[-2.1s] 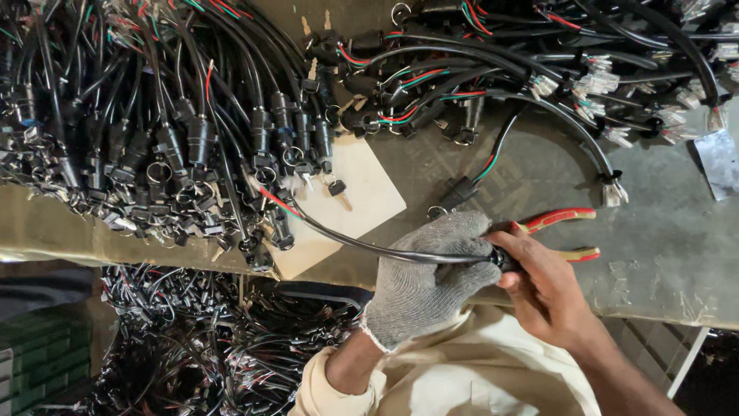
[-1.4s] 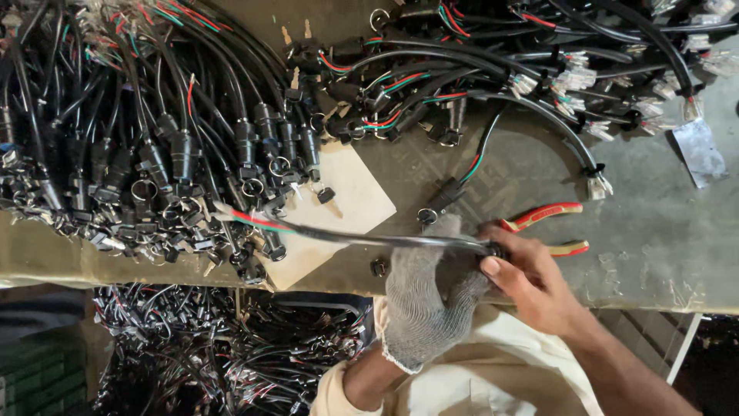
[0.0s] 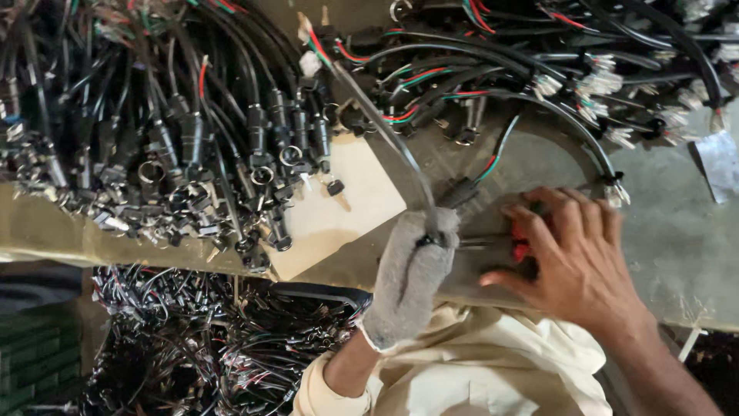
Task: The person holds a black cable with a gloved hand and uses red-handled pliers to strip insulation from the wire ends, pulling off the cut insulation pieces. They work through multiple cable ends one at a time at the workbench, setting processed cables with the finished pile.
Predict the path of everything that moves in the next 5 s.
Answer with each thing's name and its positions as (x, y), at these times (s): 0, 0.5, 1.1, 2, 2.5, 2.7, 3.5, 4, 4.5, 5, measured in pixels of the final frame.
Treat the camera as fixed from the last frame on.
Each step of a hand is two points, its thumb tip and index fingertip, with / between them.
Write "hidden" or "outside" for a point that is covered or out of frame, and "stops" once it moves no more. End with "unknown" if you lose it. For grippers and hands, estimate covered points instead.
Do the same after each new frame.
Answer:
red-handled pliers: (520, 240) (566, 257) (519, 264) (517, 275) (500, 264) (528, 287) (529, 215) stops
black cable with key switch: (404, 156) (550, 176) (540, 211) (565, 196) (595, 248) (592, 238) hidden hidden hidden hidden
bunch of black key-switch cables: (485, 60) (485, 60) (485, 60) (485, 60) (485, 60) (485, 60) (500, 54) (512, 33) (516, 51) (533, 48)
left hand: (435, 253)/(448, 226) (480, 298)/(500, 256) (488, 315)/(472, 239) (465, 281)/(470, 233) (494, 331)/(511, 278) (483, 324)/(502, 263) (385, 192)/(344, 138) (409, 207)/(393, 163) stops
right hand: (487, 284)/(515, 219) (522, 270)/(516, 250) (508, 267)/(509, 239) (499, 283)/(517, 260) (487, 279)/(503, 253) (497, 286)/(503, 248) (477, 60)/(496, 27) (576, 56)/(597, 24) (524, 71)/(559, 52) (541, 86)/(580, 60)

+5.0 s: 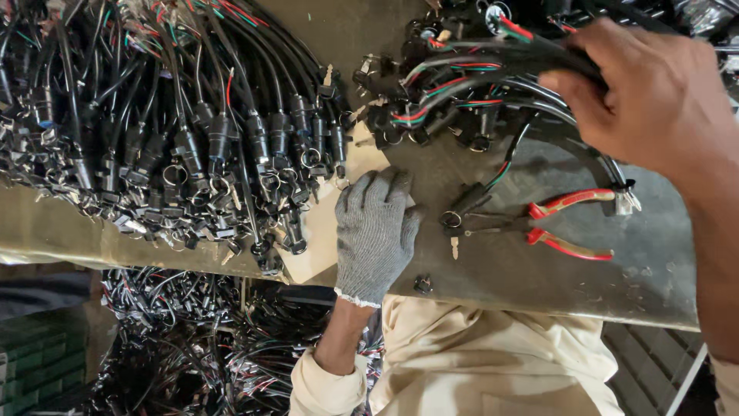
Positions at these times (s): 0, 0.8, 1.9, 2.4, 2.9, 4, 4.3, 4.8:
bunch of black key-switch cables: (543, 60) (549, 62) (529, 84) stops
black cable with key switch: hidden hidden (557, 214) (471, 316) (463, 295) (497, 220) (407, 266) (404, 256)
left hand: (420, 211)/(406, 172) (425, 211)/(413, 175) (507, 298)/(513, 274) (511, 321)/(505, 282) (395, 285)/(438, 273) (484, 273)/(516, 264) (512, 272)/(503, 244) (517, 284)/(502, 263)
right hand: (551, 96)/(589, 72) (588, 93)/(596, 64) (544, 244)/(534, 219) (486, 315)/(468, 311) (469, 311)/(474, 302) (567, 240)/(542, 217) (536, 276)/(526, 247) (523, 275)/(522, 241)

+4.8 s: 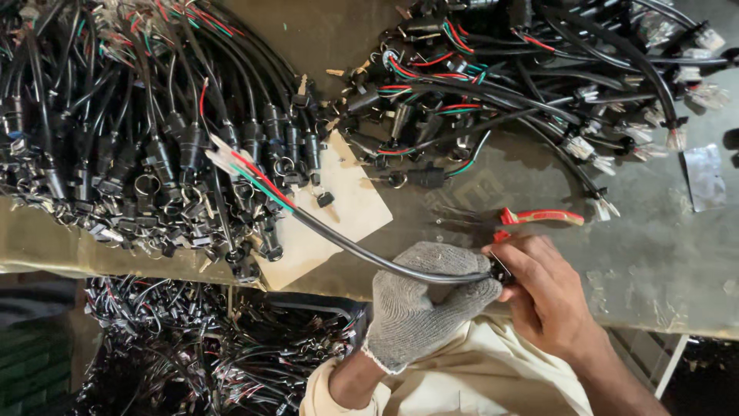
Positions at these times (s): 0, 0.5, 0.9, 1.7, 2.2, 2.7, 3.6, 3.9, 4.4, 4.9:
red-handled pliers: (514, 224) (514, 224) (514, 224) (514, 224) (514, 224) (514, 224) (501, 267) (499, 270) (496, 281) (502, 287)
black cable with key switch: (381, 261) (389, 242) (379, 253) (386, 242) (399, 247) (411, 174) (541, 221) (523, 233) (519, 190) (530, 206)
left hand: (489, 289)/(475, 268) (483, 287)/(469, 261) (475, 276)/(458, 250) (477, 306)/(483, 263) (474, 307)/(479, 297) (435, 259)/(444, 234) (461, 314)/(458, 281) (467, 327)/(463, 262) (473, 309)/(454, 249) (452, 292)/(451, 245)
right hand: (498, 279)/(496, 246) (492, 284)/(492, 251) (495, 281)/(488, 243) (479, 293)/(466, 286) (477, 310)/(448, 283) (462, 301)/(487, 239) (484, 274)/(493, 243) (491, 275)/(492, 245) (483, 288)/(485, 261) (483, 296)/(497, 265)

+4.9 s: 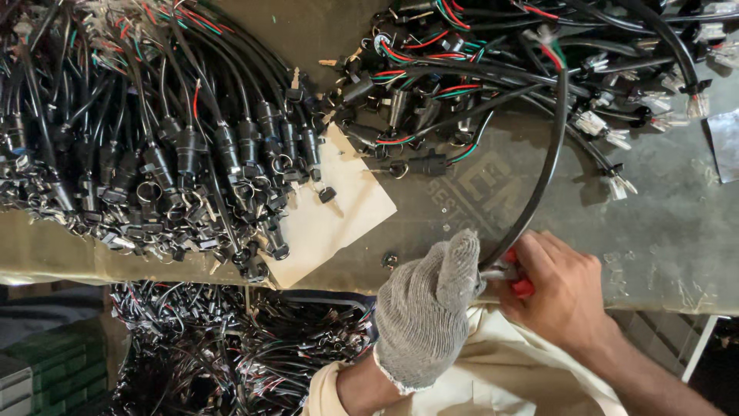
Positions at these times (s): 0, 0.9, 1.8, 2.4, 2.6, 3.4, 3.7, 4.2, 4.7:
red-handled pliers: (515, 274) (519, 282) (514, 224) stops
black cable with key switch: (540, 187) (570, 253) hidden hidden hidden hidden hidden hidden hidden
black cable with key switch: hidden hidden (485, 64) (509, 244) (538, 207) (439, 263) (475, 261) (578, 294) (377, 276)
left hand: (463, 282)/(458, 233) (470, 305)/(463, 233) (389, 215)/(354, 164) (467, 322)/(487, 300) (429, 278)/(441, 258) (365, 259)/(403, 242) (440, 283)/(468, 274) (513, 348)/(508, 325) (437, 271)/(432, 250)
right hand: (497, 283)/(510, 251) (490, 283)/(500, 243) (521, 62)/(501, 62) (541, 234)/(509, 219) (556, 231)/(495, 238) (438, 284)/(463, 283) (507, 281)/(498, 245) (731, 212)/(681, 227) (489, 266)/(469, 239)

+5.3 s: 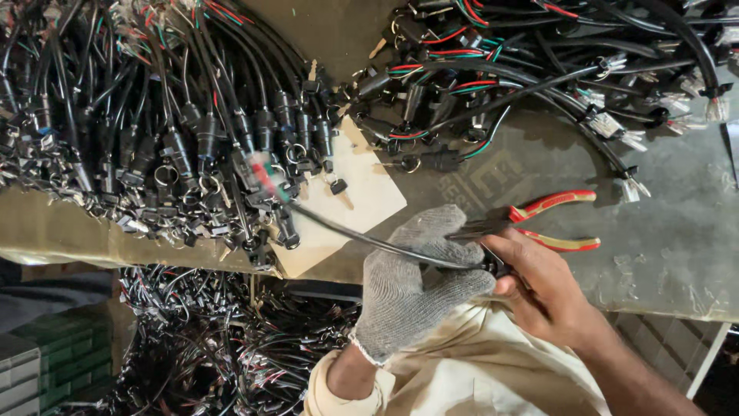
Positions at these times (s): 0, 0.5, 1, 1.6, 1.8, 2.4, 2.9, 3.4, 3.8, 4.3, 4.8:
red-handled pliers: (525, 224) (525, 224) (525, 224) (522, 225) (531, 225) (528, 257) (515, 265) (524, 265) (512, 275) (511, 245) (510, 212)
black cable with key switch: (387, 246) (421, 207) (395, 308) (418, 172) (486, 150) (554, 185) (495, 158) (529, 160) (542, 167) (574, 236) (301, 132)
left hand: (488, 285)/(468, 252) (492, 286)/(470, 230) (489, 346)/(495, 321) (443, 253)/(452, 222) (464, 263)/(465, 250) (508, 303)/(478, 224) (491, 286)/(470, 226) (460, 278)/(463, 229) (465, 274)/(460, 221) (486, 333)/(503, 262) (325, 213)/(261, 166)
right hand: (491, 278)/(486, 240) (484, 270)/(465, 256) (491, 329)/(461, 303) (498, 275)/(522, 207) (521, 250)/(547, 211) (525, 254)/(521, 227) (508, 281)/(516, 245) (517, 277)/(528, 255) (490, 283)/(504, 255) (472, 273)/(496, 252) (489, 222)/(510, 169)

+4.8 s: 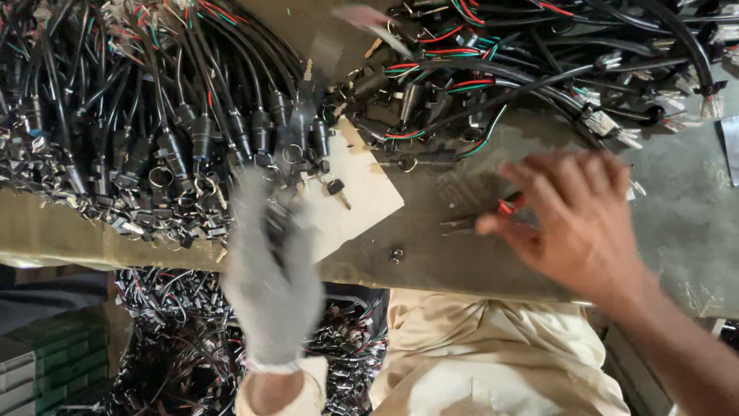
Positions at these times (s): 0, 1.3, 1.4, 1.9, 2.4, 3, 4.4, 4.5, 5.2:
black cable with key switch: (298, 133) (284, 119) stops
black cable with key switch: hidden (453, 293) (451, 284) (483, 253) (591, 246) (405, 201) (389, 249) stops
left hand: (322, 214)/(257, 167) (410, 253)/(446, 220) (344, 247)/(404, 222) (479, 282)/(495, 298) (541, 297)/(551, 306) (455, 238)/(458, 210) (471, 270)/(454, 245) (485, 270)/(462, 249) (484, 273)/(474, 245)
right hand: (487, 222)/(508, 168) (468, 320)/(467, 289) (456, 302)/(469, 287) (542, 274)/(532, 238) outside/(694, 219) (478, 265)/(471, 234) (504, 261)/(495, 230) (502, 262)/(496, 231) (495, 272)/(493, 238)

